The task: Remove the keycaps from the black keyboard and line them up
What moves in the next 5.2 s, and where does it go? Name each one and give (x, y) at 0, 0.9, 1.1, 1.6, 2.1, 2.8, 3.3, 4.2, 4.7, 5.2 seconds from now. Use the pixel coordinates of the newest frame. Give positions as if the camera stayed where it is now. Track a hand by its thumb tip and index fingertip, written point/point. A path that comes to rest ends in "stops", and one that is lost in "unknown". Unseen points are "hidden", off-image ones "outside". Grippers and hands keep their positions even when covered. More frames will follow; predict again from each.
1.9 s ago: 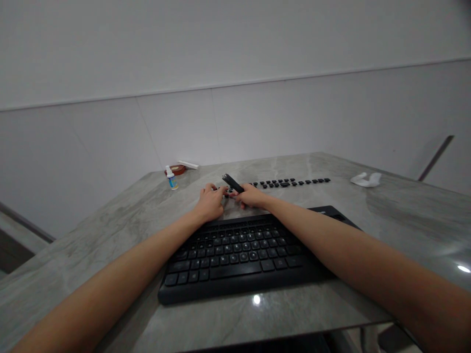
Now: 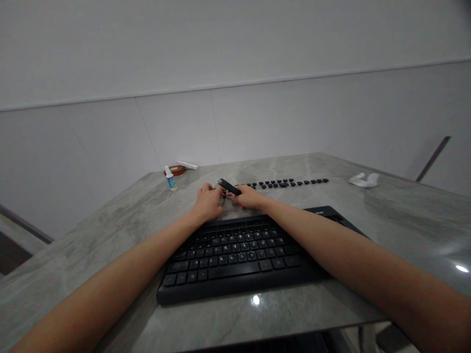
left hand: (216, 205)/(225, 191) (216, 207)/(225, 197) (217, 207)/(227, 197) (218, 206)/(227, 198) (218, 206)/(229, 201) (218, 206)/(231, 194) (215, 207)/(227, 190) (213, 203)/(219, 187) stops

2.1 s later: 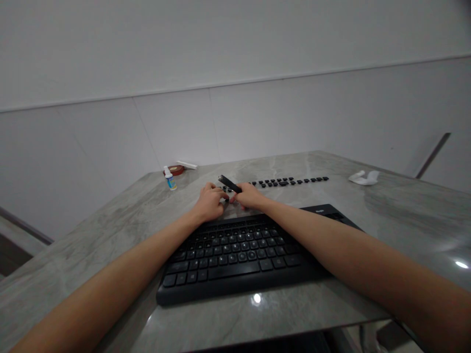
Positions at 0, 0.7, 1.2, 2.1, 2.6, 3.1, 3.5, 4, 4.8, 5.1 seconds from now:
left hand: (218, 205)/(229, 200) (218, 205)/(231, 193) (215, 206)/(227, 190) (213, 202)/(219, 187) (214, 203)/(220, 188) (214, 202)/(219, 186) (214, 202)/(220, 186) (199, 195)/(201, 180) (210, 201)/(218, 188) (212, 201)/(219, 188)

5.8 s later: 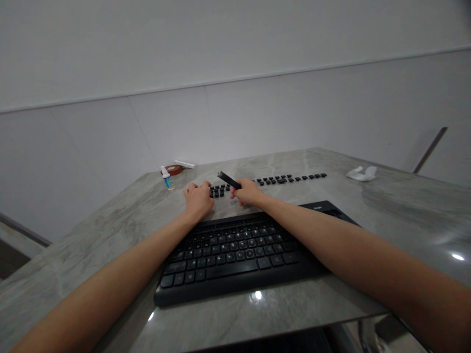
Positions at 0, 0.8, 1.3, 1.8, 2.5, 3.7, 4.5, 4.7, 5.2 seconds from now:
black pen-shaped keycap tool: (230, 180) (230, 181) (230, 181) (244, 172) (230, 197) (231, 203) (221, 205) (225, 193) (230, 203)
left hand: (207, 196)/(210, 187) (208, 198)/(213, 188) (207, 198)/(214, 188) (200, 191)/(208, 183) (200, 217)/(206, 221) (215, 242)/(212, 238) (211, 227)/(207, 231) (209, 220)/(208, 228) (207, 221)/(209, 231)
right hand: (235, 195)/(231, 194) (234, 196)/(230, 194) (235, 196)/(230, 194) (229, 180)/(228, 192) (202, 214)/(212, 217) (210, 227)/(213, 229) (205, 215)/(211, 218) (208, 197)/(214, 204) (202, 225)/(215, 221)

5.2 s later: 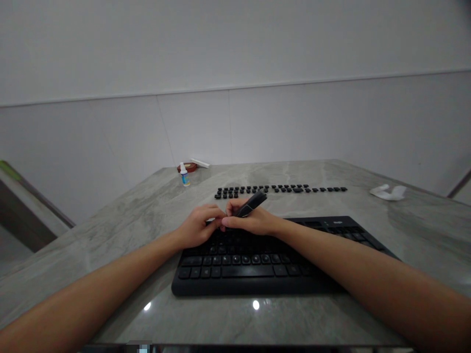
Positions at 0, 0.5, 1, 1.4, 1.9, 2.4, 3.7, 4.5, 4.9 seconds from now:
black pen-shaped keycap tool: (249, 205) (253, 204) (255, 215) (255, 224) (254, 222) (255, 219) (254, 221) (255, 221) (257, 218)
left hand: (224, 221)/(225, 230) (227, 236)/(228, 237) (228, 238)/(226, 243) (226, 242)/(224, 244) (228, 237)/(224, 243) (229, 238)/(228, 240) (229, 235)/(230, 236) (230, 230)/(230, 235) (229, 236)/(229, 240)
right hand: (222, 223)/(232, 221) (228, 224)/(236, 229) (228, 240)/(240, 239) (232, 244)/(238, 241) (226, 241)/(237, 243) (230, 239)/(239, 244) (232, 236)/(247, 242) (229, 233)/(244, 242) (232, 231)/(246, 239)

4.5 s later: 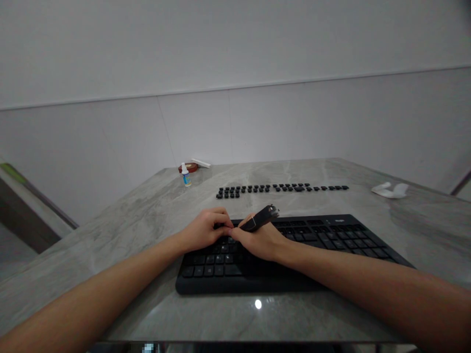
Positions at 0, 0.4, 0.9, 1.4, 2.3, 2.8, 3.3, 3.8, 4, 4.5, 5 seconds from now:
black pen-shaped keycap tool: (257, 221) (259, 217) (258, 215) (257, 215) (254, 221) (251, 207) (253, 214) (254, 225) (255, 232) (253, 245) (255, 224)
left hand: (232, 230)/(232, 234) (231, 235)/(232, 240) (234, 244)/(235, 247) (234, 244)/(235, 248) (233, 242)/(229, 249) (234, 242)/(234, 247) (231, 242)/(233, 246) (232, 241)/(232, 247) stops
right hand: (232, 232)/(246, 241) (234, 231)/(248, 238) (236, 230)/(245, 237) (236, 229)/(243, 237) (235, 233)/(244, 242) (232, 223)/(238, 233) (233, 229)/(244, 238) (233, 234)/(242, 246) (231, 237)/(241, 250) (229, 242)/(241, 253) (232, 234)/(245, 245)

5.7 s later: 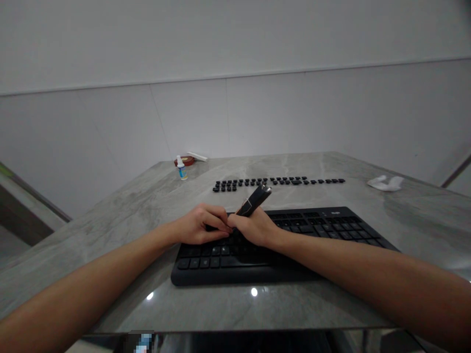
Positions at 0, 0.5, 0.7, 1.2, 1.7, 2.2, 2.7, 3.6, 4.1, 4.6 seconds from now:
black pen-shaped keycap tool: (252, 203) (253, 203) (259, 197) (271, 199) (261, 216) (251, 201) (250, 203) (251, 158) (242, 181) (242, 183)
small black keycap: hidden hidden hidden hidden (228, 226) (230, 207) (232, 209) (250, 173) (244, 192) (243, 193)
left hand: (229, 234)/(231, 240) (228, 236)/(231, 240) (228, 235)/(235, 238) (223, 233)/(240, 224) (223, 226)/(228, 228) (225, 213)/(228, 212) (226, 218)/(231, 214) (229, 211)/(237, 197) (227, 211)/(235, 208) (227, 213)/(236, 209)
right hand: (231, 220)/(239, 227) (230, 220)/(239, 226) (235, 216)/(244, 223) (240, 210)/(255, 219) (238, 210)/(228, 204) (237, 209)/(232, 209) (235, 212)/(234, 217) (251, 175)/(252, 180) (244, 189)/(246, 191) (244, 190)/(246, 192)

